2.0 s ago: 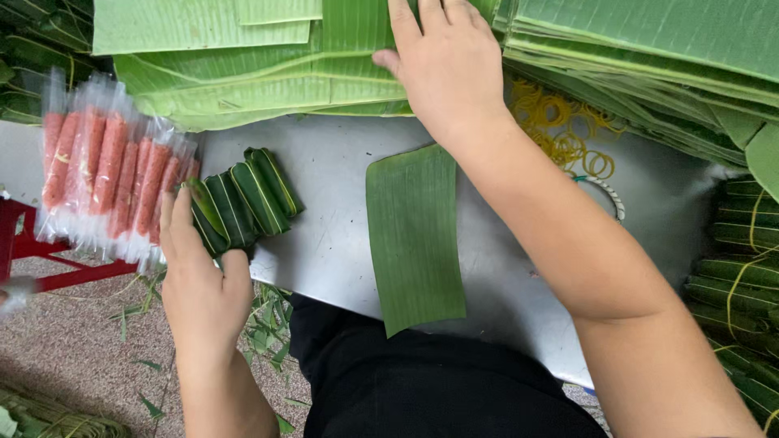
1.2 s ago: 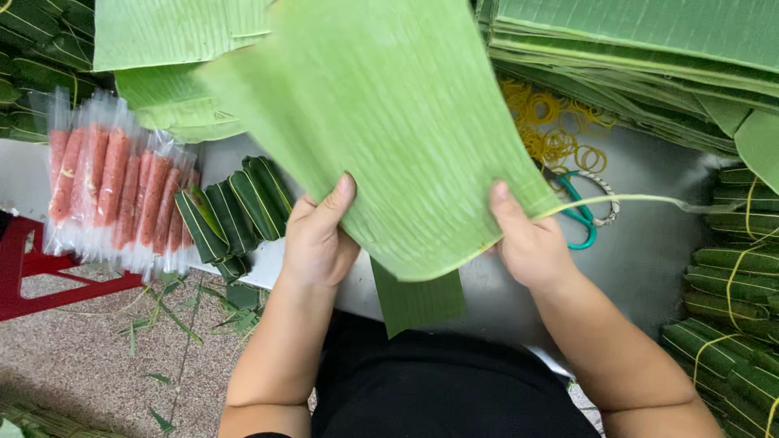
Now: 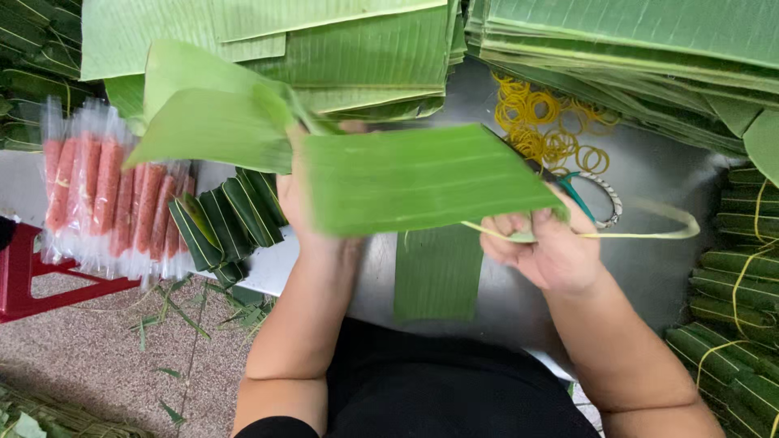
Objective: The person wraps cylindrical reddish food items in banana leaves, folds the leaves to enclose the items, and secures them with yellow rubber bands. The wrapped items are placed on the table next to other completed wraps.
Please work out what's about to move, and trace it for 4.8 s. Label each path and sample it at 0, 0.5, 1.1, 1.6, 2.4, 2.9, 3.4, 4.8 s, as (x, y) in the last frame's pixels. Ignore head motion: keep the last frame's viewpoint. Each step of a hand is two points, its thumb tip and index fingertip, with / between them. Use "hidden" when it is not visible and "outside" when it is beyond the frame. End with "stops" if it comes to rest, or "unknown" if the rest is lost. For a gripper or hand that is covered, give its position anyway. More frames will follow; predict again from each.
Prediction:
light green banana leaf: (383, 170) (393, 144) (308, 170) (100, 414) (425, 276) (446, 298) (464, 181) (445, 192)
left hand: (301, 133)/(321, 111) (406, 192)/(413, 171) (344, 207)/(375, 194) outside (413, 236)/(436, 231) (462, 270)/(464, 263) (412, 231)/(388, 173) (249, 209)/(227, 198)
right hand: (550, 197)/(529, 223) (448, 242)/(445, 243) (452, 250)/(465, 265) (352, 355)/(349, 328) (472, 233)/(455, 216) (445, 265)/(467, 246) (487, 235)/(474, 209) (431, 274)/(425, 222)

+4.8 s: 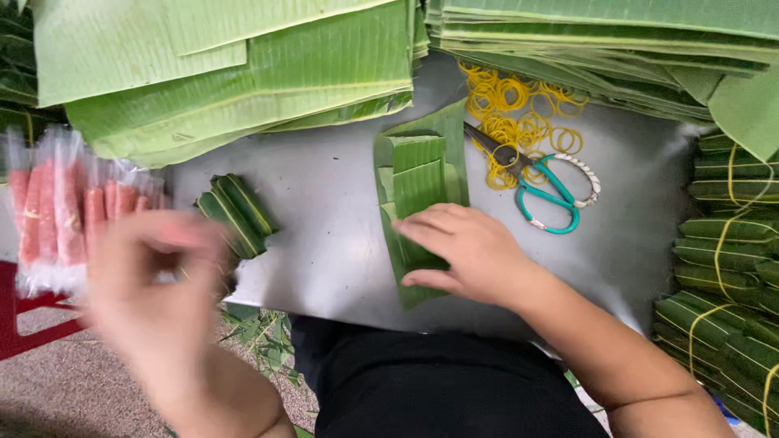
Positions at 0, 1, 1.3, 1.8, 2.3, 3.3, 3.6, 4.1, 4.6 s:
dark green banana leaf wrapper: (422, 213) (422, 213) (422, 213) (422, 213) (432, 194) (424, 186) (421, 181) (420, 157) (407, 201)
light green banana leaf: (417, 195) (417, 197) (417, 180) (424, 172) (427, 219) (425, 198) hidden hidden hidden
reddish sausage in clear plastic: (183, 234) (425, 226) hidden hidden hidden hidden hidden hidden hidden
left hand: (216, 235)/(191, 227) (420, 274)/(412, 238) (412, 224)/(412, 210) (413, 210)/(407, 187) (412, 302)/(425, 276) (418, 220)/(417, 204) (415, 219)/(413, 199) (415, 178)/(410, 142) (426, 203)/(426, 171)
right hand: (412, 279)/(401, 227) (455, 261)/(446, 227) (442, 224)/(434, 207) (447, 216)/(429, 190) (454, 257)/(440, 233) (438, 231)/(440, 210) (435, 216)/(435, 187) (427, 180)/(424, 149) (439, 177)/(415, 153)

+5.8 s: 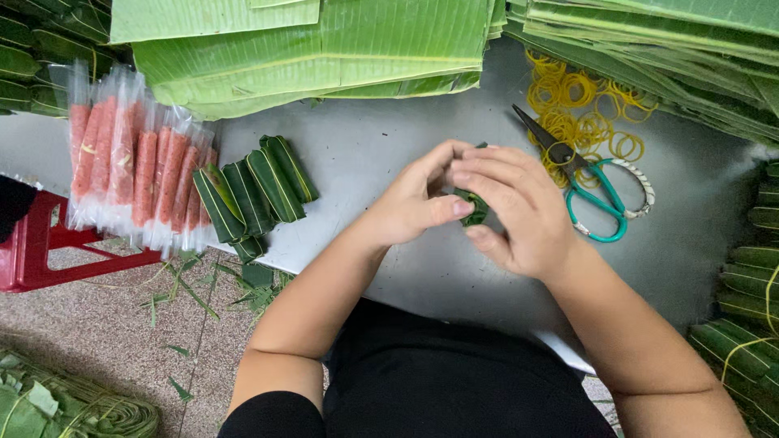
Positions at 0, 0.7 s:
dark green banana leaf wrapper: (471, 201) (472, 168)
left hand: (466, 207)/(479, 157) (471, 220)/(471, 137)
right hand: (460, 223)/(462, 175) (501, 184)/(510, 139)

